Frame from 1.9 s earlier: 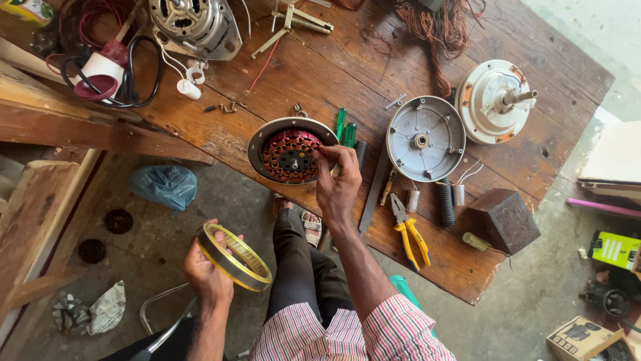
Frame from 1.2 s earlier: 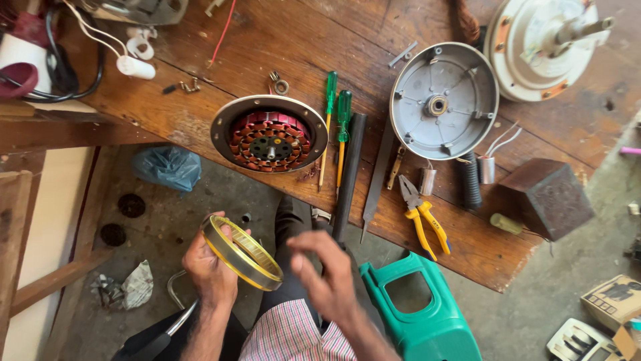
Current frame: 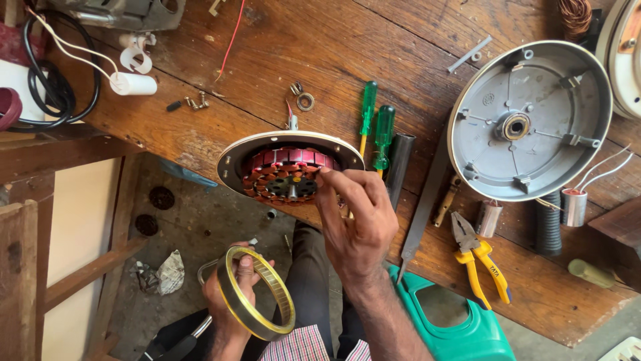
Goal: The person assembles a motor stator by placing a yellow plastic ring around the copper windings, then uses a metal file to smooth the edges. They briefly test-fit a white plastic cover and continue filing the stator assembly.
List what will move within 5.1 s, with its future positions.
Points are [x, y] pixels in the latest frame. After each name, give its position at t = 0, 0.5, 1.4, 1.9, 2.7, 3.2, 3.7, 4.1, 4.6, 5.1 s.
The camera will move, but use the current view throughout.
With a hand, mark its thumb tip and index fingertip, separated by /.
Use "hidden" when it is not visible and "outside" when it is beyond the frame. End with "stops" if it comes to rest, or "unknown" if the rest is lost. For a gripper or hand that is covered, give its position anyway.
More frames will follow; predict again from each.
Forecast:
yellow-rimmed metal ring: [256, 293] [257, 289] [298, 183] [296, 176] [299, 169] [300, 170] [314, 178] [316, 192] stops
copper-wound stator in round housing: [290, 168] [291, 169] [294, 173] [294, 170] [296, 163] [297, 164] [304, 177] [310, 192] [309, 186] [317, 183]
left hand: [247, 255]/[251, 245] [244, 257]/[247, 246] [256, 197]/[237, 173] [256, 193]/[238, 173] [248, 167]/[241, 139] [268, 198]/[261, 128] [298, 172]/[289, 144] [316, 190]/[302, 155] [324, 192]/[301, 152] [328, 192]/[304, 155]
right hand: [320, 181]/[327, 170] [338, 210]/[345, 193] [350, 201]/[362, 169] [348, 192]/[360, 165] [353, 161]/[360, 135] [348, 172]/[367, 131] [302, 219]/[312, 180] [331, 219]/[323, 222] [340, 223]/[337, 214] [307, 225]/[362, 176]

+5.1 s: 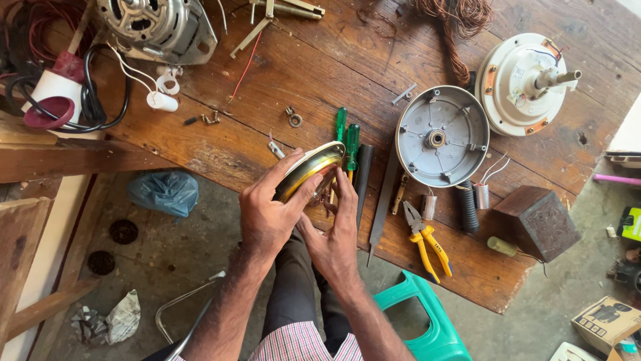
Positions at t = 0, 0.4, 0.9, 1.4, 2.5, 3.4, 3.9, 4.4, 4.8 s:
yellow-rimmed metal ring: [311, 175] [309, 175] [294, 176] [278, 188] [285, 189] [290, 189] [293, 186] [304, 186] [309, 178]
copper-wound stator in round housing: [309, 172] [306, 172] [293, 174] [276, 182] [281, 183] [287, 183] [289, 182] [302, 183] [304, 179]
flat metal washer: [295, 120] [295, 120] [295, 120] [295, 120] [295, 120] [326, 97] stops
small metal bearing ring: [437, 138] [437, 138] [437, 138] [437, 138] [361, 126] [353, 149] [349, 161] [350, 98] [350, 98]
left hand: [317, 178]/[300, 151] [312, 173]/[297, 149] [293, 168]/[284, 148] [271, 172]/[257, 160] [273, 173]/[261, 159] [276, 170]/[268, 156] [289, 170]/[275, 158] [286, 175]/[288, 158] [304, 178]/[298, 157]
right hand: [297, 213]/[339, 171] [293, 213]/[337, 170] [295, 207]/[325, 176] [432, 148]/[441, 141] [350, 120]/[353, 113] [312, 124]/[312, 118] [355, 171]/[360, 167] [286, 229]/[340, 151] [298, 220]/[324, 181]

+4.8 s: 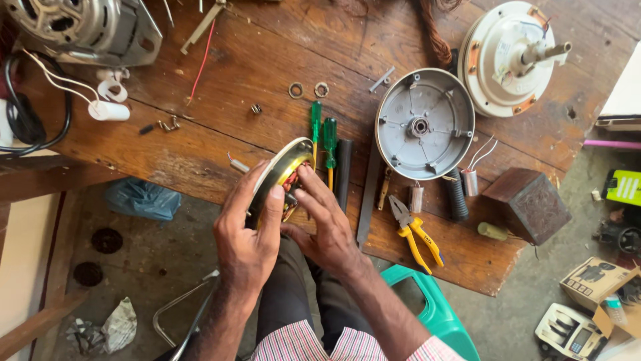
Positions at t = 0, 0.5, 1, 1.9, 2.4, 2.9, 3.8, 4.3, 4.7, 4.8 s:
yellow-rimmed metal ring: [286, 180] [289, 190] [297, 192] [294, 190] [274, 180] [275, 180] [280, 176] stops
copper-wound stator in round housing: [281, 180] [284, 185] [292, 188] [289, 185] [269, 174] [271, 175] [275, 172] stops
left hand: [276, 188]/[268, 164] [277, 186]/[263, 164] [293, 196]/[277, 169] [286, 186]/[273, 162] [255, 161]/[248, 140] [261, 163]/[244, 136] [318, 94]/[318, 83] [339, 103]/[316, 78] [346, 100]/[335, 80] [350, 109]/[340, 90]
right hand: [278, 227]/[300, 188] [335, 227]/[320, 249] [345, 245]/[327, 259] [313, 248]/[326, 221] [259, 211]/[314, 172] [301, 205]/[337, 177] [382, 227]/[399, 212] [385, 236]/[403, 219] [387, 236]/[404, 220] [389, 228]/[403, 213]

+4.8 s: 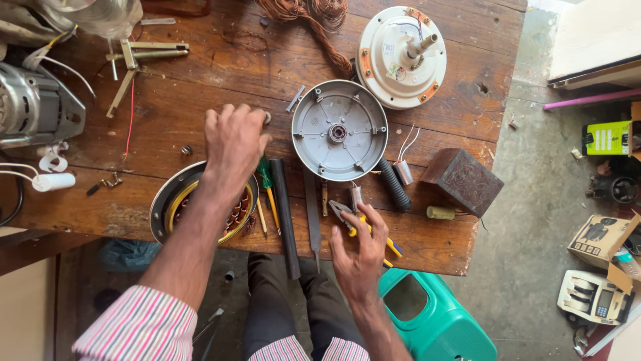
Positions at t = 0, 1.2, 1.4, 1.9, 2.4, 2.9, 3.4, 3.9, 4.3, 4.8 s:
small metal spring: [186, 149] [186, 149] [186, 149] [186, 149] [186, 149] [182, 149] [229, 245] [234, 215] stops
beige cloth rag: [28, 20] outside outside outside outside stops
right hand: [336, 231]/[344, 214] [89, 84]/[95, 63] outside outside [273, 186]/[277, 171] [305, 226]/[311, 214] [232, 261]/[236, 242] [232, 229]/[240, 211] [229, 227]/[236, 206] [225, 225]/[235, 205]

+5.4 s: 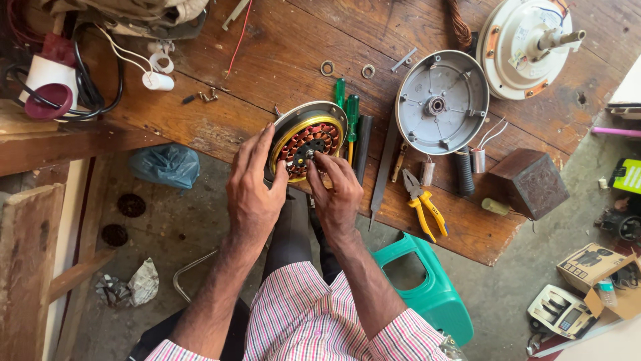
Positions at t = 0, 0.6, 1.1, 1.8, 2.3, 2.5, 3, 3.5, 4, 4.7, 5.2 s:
white motor cover with grey interior: [442, 102] [442, 102] [442, 102] [442, 102] [442, 102] [440, 103] [455, 158] [333, 229] [323, 164] [310, 151] [306, 150]
beige cloth rag: [125, 12] [125, 12] [125, 12] outside [191, 19] stops
left hand: [281, 163]/[268, 124] [281, 164]/[269, 124] outside outside [214, 103]/[181, 78] [305, 178]/[286, 151] [344, 221]/[327, 181] [314, 238]/[288, 213] [327, 203]/[311, 191] [319, 188]/[306, 185] [317, 187]/[276, 181]
right hand: [309, 164]/[317, 152] [307, 167]/[321, 149] [245, 60]/[256, 29] outside [400, 146]/[419, 122] [401, 143]/[409, 129] [477, 216]/[487, 212] [383, 243]/[378, 209] [329, 159]/[327, 128] [311, 143]/[306, 113] [311, 143]/[306, 109]

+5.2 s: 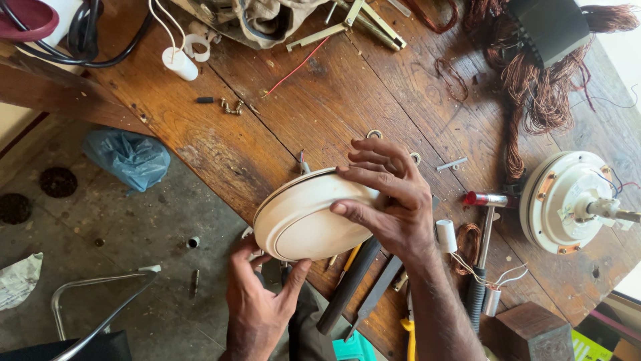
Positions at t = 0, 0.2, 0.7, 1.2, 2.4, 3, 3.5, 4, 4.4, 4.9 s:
copper-wound stator in round housing: [309, 187] [309, 187] [322, 183] [322, 183] [323, 184] [321, 184] [296, 157] [296, 154] [296, 147] [288, 138]
white motor cover with grey interior: [319, 216] [318, 214] [325, 212] [324, 211] [323, 212] [322, 212] [296, 188] [297, 182] [295, 179] [284, 177]
left hand: [308, 264]/[262, 236] [312, 264]/[251, 228] [327, 222]/[271, 190] [323, 223]/[267, 188] [322, 223]/[268, 189] [322, 223]/[268, 187] [294, 200]/[242, 156] [302, 192]/[247, 145] [287, 187]/[238, 140] [265, 179]/[221, 139]
right hand: [333, 213]/[342, 171] [335, 211]/[345, 169] [392, 189]/[392, 156] [388, 195]/[387, 162] [382, 197]/[388, 171] [382, 192]/[391, 167] [353, 164]/[361, 144] [366, 160]/[372, 149] [316, 234]/[343, 224] [332, 239]/[347, 239]

